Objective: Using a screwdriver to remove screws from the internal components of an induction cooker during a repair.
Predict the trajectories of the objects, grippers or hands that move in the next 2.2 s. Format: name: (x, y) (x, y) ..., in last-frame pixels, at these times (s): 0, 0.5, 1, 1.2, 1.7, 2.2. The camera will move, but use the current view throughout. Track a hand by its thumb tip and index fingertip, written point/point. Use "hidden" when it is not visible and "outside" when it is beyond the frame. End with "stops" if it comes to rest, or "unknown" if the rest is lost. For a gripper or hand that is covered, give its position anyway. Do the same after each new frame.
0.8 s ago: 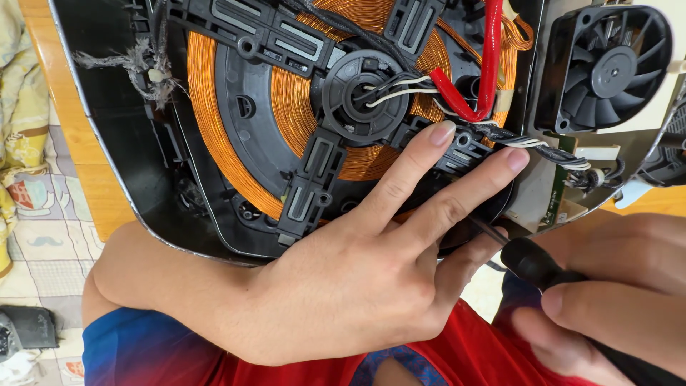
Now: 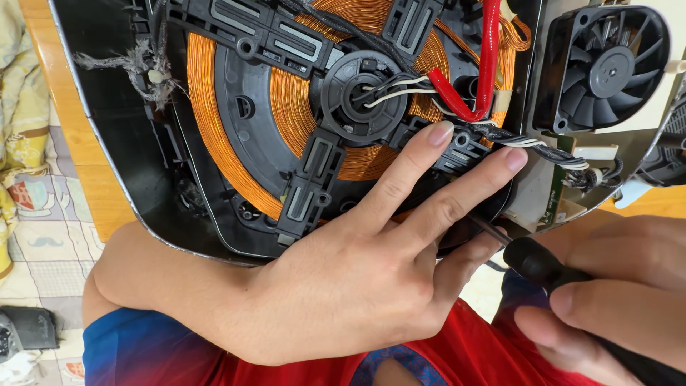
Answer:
black-handled screwdriver: (555, 279) (558, 277) (561, 274) (560, 273) (564, 270) (565, 267)
left hand: (446, 241)/(484, 207) (447, 237)/(493, 203) (452, 241)/(490, 204) (454, 241)/(485, 204) (457, 239)/(470, 210) (461, 242)/(460, 212)
right hand: (523, 316)/(562, 302) (531, 308)/(565, 292) (539, 304)/(570, 285) (540, 306)/(573, 289) (544, 307)/(579, 284) (545, 302)/(576, 280)

